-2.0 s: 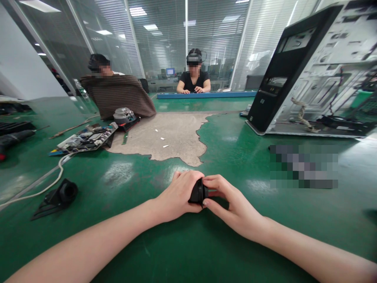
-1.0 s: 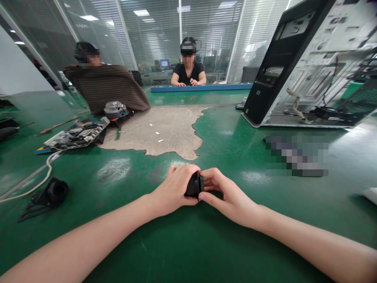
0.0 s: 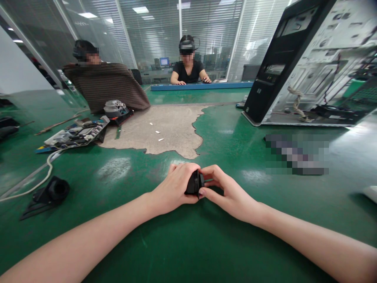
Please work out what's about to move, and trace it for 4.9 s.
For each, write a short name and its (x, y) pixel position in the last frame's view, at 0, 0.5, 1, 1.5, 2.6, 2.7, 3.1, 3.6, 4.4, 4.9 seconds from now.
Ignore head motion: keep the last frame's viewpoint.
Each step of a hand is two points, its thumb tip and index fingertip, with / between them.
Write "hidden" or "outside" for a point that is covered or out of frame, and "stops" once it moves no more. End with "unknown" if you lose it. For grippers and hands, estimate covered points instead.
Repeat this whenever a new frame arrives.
right hand: (202, 191)/(199, 176) (203, 189)/(200, 175) (203, 189)/(201, 178) (203, 190)/(200, 180) (203, 189)/(200, 179) (203, 189)/(199, 176) (204, 191)/(202, 183) (205, 192)/(202, 186) (202, 191)/(200, 176) (203, 190)/(199, 176)

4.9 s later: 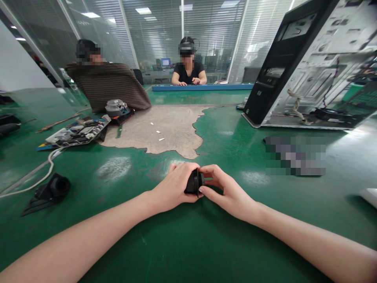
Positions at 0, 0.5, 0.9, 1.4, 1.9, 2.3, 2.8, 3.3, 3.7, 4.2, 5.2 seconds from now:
black plastic ring nut: (199, 182) (198, 182) (199, 182) (208, 174) (198, 181) stops
right hand: (202, 189)/(199, 175) (203, 190)/(199, 174) (204, 191)/(201, 180) (208, 175)/(210, 168) (196, 186)/(202, 179) (199, 194)/(199, 185) (199, 186)/(199, 182) (200, 185)/(200, 181) (199, 190)/(197, 181) (200, 188)/(198, 181) (199, 188)/(198, 177)

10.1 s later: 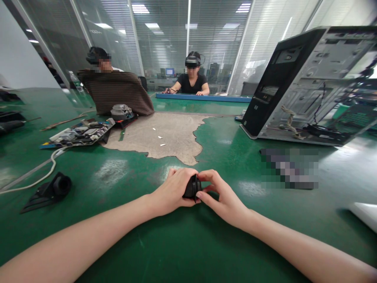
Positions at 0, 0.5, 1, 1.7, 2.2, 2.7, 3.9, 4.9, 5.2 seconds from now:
right hand: (200, 194)/(197, 181) (201, 195)/(197, 186) (202, 196)/(197, 189) (202, 195)/(198, 186) (202, 197)/(198, 190) (201, 197)/(197, 188) (201, 196)/(197, 186) (200, 194)/(196, 181) (202, 196)/(199, 190)

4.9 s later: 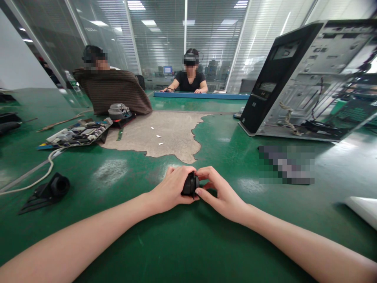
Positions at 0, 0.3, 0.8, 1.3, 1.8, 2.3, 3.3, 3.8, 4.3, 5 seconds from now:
right hand: (199, 191)/(195, 179) (201, 193)/(197, 188) (200, 195)/(195, 183) (200, 193)/(194, 178) (201, 193)/(196, 185) (201, 195)/(195, 187) (200, 192)/(195, 177) (201, 193)/(196, 179) (201, 193)/(197, 187) (201, 192)/(197, 185)

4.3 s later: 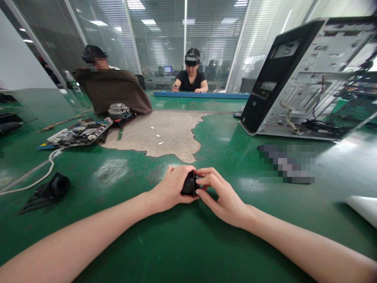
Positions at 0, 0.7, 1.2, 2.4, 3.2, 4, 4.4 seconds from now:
right hand: (201, 193)/(197, 186) (201, 191)/(196, 184) (201, 192)/(197, 186) (200, 190)/(196, 179) (201, 187)/(199, 178) (195, 188)/(198, 184) (198, 188)/(194, 185)

